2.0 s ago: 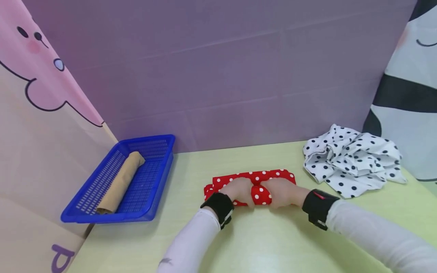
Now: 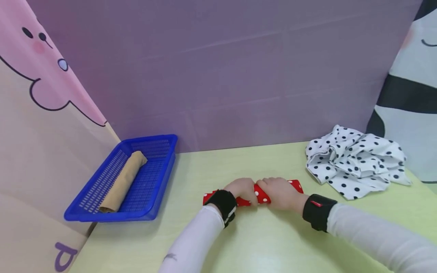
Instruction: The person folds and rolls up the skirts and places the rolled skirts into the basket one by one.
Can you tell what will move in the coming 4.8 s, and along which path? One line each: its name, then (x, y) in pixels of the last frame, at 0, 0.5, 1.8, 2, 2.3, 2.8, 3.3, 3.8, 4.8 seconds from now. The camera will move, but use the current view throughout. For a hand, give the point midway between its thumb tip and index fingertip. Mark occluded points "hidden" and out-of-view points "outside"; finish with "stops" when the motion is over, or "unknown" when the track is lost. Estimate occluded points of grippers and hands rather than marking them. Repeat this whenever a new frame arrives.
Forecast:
red skirt with white polka dots: (257, 193) (256, 195) (256, 193) (257, 193) (257, 194) (256, 194) (252, 195) (253, 205) (247, 186)
left hand: (255, 200) (254, 202) (255, 198) (256, 197) (256, 200) (257, 199) (245, 197) (268, 194) (257, 175)
right hand: (263, 196) (263, 196) (263, 194) (265, 196) (264, 197) (261, 194) (262, 188) (258, 185) (249, 167)

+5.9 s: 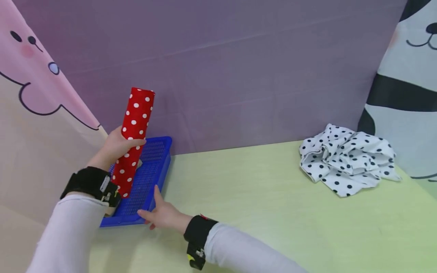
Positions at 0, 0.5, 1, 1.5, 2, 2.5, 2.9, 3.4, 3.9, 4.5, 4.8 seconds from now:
red skirt with white polka dots: (133, 143) (133, 157) (134, 165) (138, 173) (139, 178) (141, 178) (141, 177) (141, 177) (132, 185) stops
left hand: (141, 134) (137, 156) (136, 159) (142, 166) (141, 171) (141, 172) (141, 171) (148, 156) (195, 140) (223, 153) (234, 154)
right hand: (150, 198) (146, 200) (145, 201) (146, 201) (146, 200) (146, 200) (146, 199) (148, 199) (187, 172) (230, 169) (249, 166)

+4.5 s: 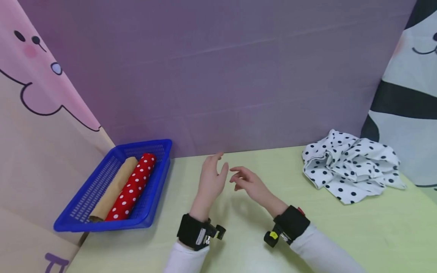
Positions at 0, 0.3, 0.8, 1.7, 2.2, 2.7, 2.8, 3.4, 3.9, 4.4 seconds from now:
white skirt with black polka dots: (350, 165) (350, 165) (350, 165) (353, 163) (342, 166) (322, 167) (319, 167) (290, 170) (277, 177) (271, 174)
left hand: (226, 158) (237, 159) (260, 163) (301, 169) (304, 167) (290, 163) (287, 162) (267, 165) (247, 173) (238, 170)
right hand: (233, 174) (252, 170) (309, 150) (332, 160) (327, 155) (322, 155) (323, 155) (302, 162) (283, 167) (286, 161)

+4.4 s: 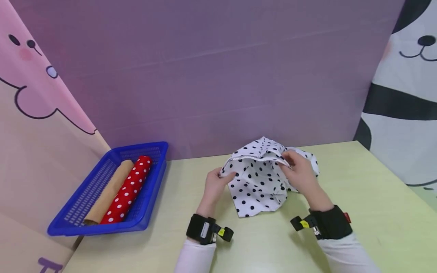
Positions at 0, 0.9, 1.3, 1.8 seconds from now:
white skirt with black polka dots: (265, 174) (244, 164) (243, 167) hidden
left hand: (233, 172) (206, 159) (199, 157) unknown
right hand: (280, 162) (295, 156) (298, 153) unknown

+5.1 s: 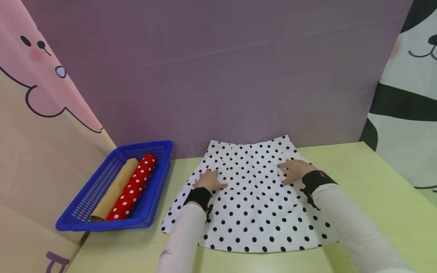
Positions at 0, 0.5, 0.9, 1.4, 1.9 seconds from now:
left hand: (224, 178) (220, 184) (194, 194) (190, 199) unknown

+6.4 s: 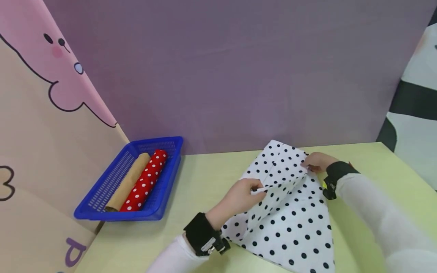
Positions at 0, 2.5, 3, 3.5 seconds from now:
white skirt with black polka dots: (285, 206) (279, 200) (279, 201) (276, 201)

